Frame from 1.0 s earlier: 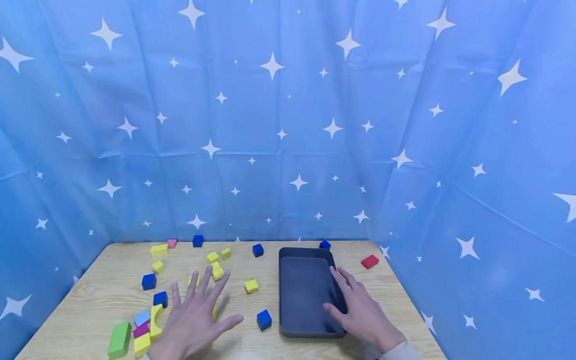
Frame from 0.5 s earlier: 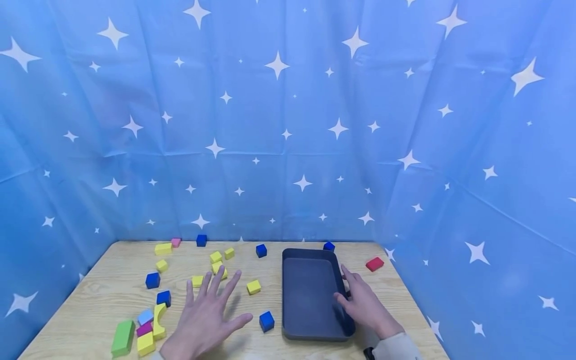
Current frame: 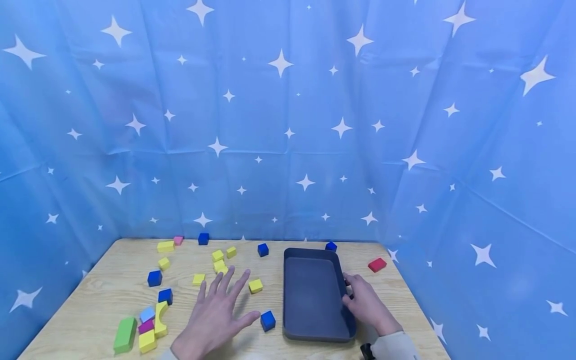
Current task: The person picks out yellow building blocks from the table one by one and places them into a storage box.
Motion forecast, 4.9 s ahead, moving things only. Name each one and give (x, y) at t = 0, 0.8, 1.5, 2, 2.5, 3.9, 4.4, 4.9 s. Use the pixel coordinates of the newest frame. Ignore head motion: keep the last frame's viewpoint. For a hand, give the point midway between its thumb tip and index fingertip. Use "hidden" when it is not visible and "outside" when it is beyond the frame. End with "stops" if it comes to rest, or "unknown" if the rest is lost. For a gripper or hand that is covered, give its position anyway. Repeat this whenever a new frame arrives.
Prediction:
yellow arch block: (160, 319) (161, 318) (162, 317) (170, 315) (177, 311) (193, 296) (229, 287) (269, 291)
left hand: (261, 292) (208, 302) (169, 326) (178, 324) (186, 320) (207, 299) (244, 287) (284, 291)

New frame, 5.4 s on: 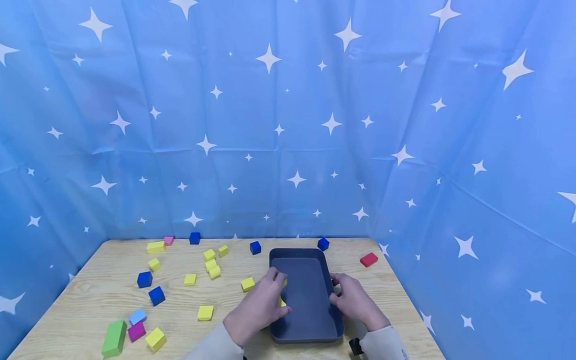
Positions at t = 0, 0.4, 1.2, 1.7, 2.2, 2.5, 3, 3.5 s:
yellow arch block: (283, 294) (290, 303) (293, 300) (292, 304) stops
left hand: (297, 294) (303, 300) (306, 302) (301, 299) (284, 298) (264, 297) (229, 299) (200, 307)

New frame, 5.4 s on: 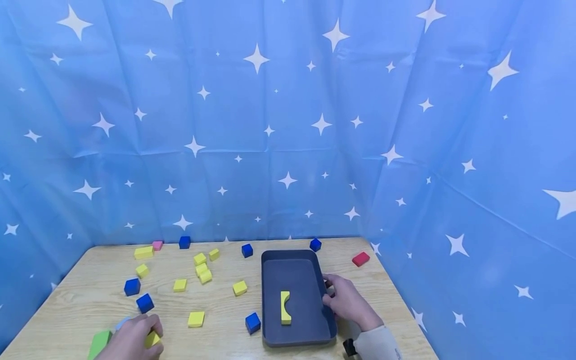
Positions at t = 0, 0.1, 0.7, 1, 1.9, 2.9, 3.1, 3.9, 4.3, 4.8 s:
thick yellow block: hidden (154, 338) (168, 320) (179, 312) (235, 294) (265, 299) (266, 299) (269, 304) stops

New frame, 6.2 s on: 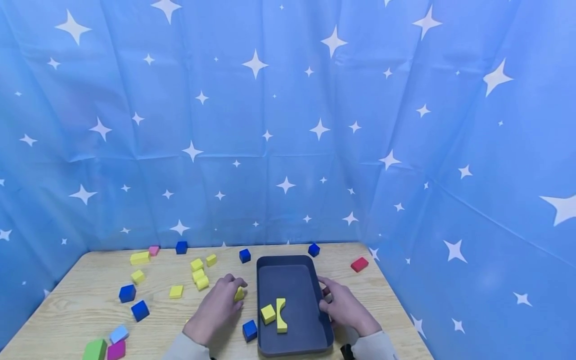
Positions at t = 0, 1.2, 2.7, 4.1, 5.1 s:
yellow square block: (239, 294) (238, 295) (242, 291) (271, 307) (306, 328)
left hand: (251, 296) (247, 299) (251, 294) (284, 311) (318, 333)

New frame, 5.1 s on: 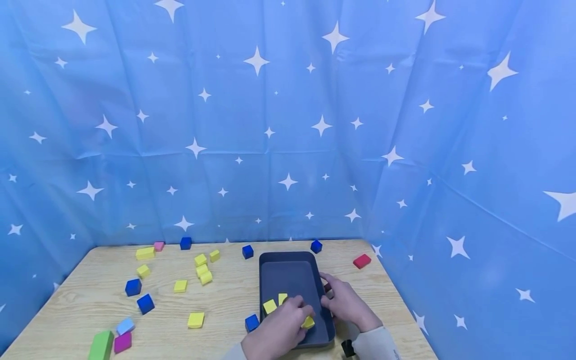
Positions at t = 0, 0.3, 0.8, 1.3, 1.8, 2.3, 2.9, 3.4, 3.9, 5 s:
left hand: (320, 328) (320, 330) (320, 330) (311, 321) (290, 307) (259, 298) (228, 309) (217, 322) (210, 325) (210, 321)

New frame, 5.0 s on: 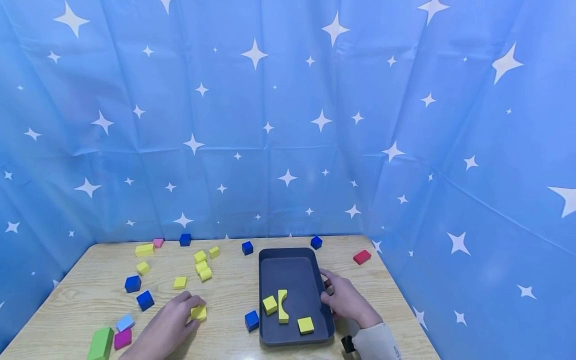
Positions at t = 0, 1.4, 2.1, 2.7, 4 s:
flat yellow square block: (198, 313) (229, 295) (250, 288) (264, 286) (266, 294)
left hand: (210, 318) (239, 299) (261, 292) (275, 290) (270, 286)

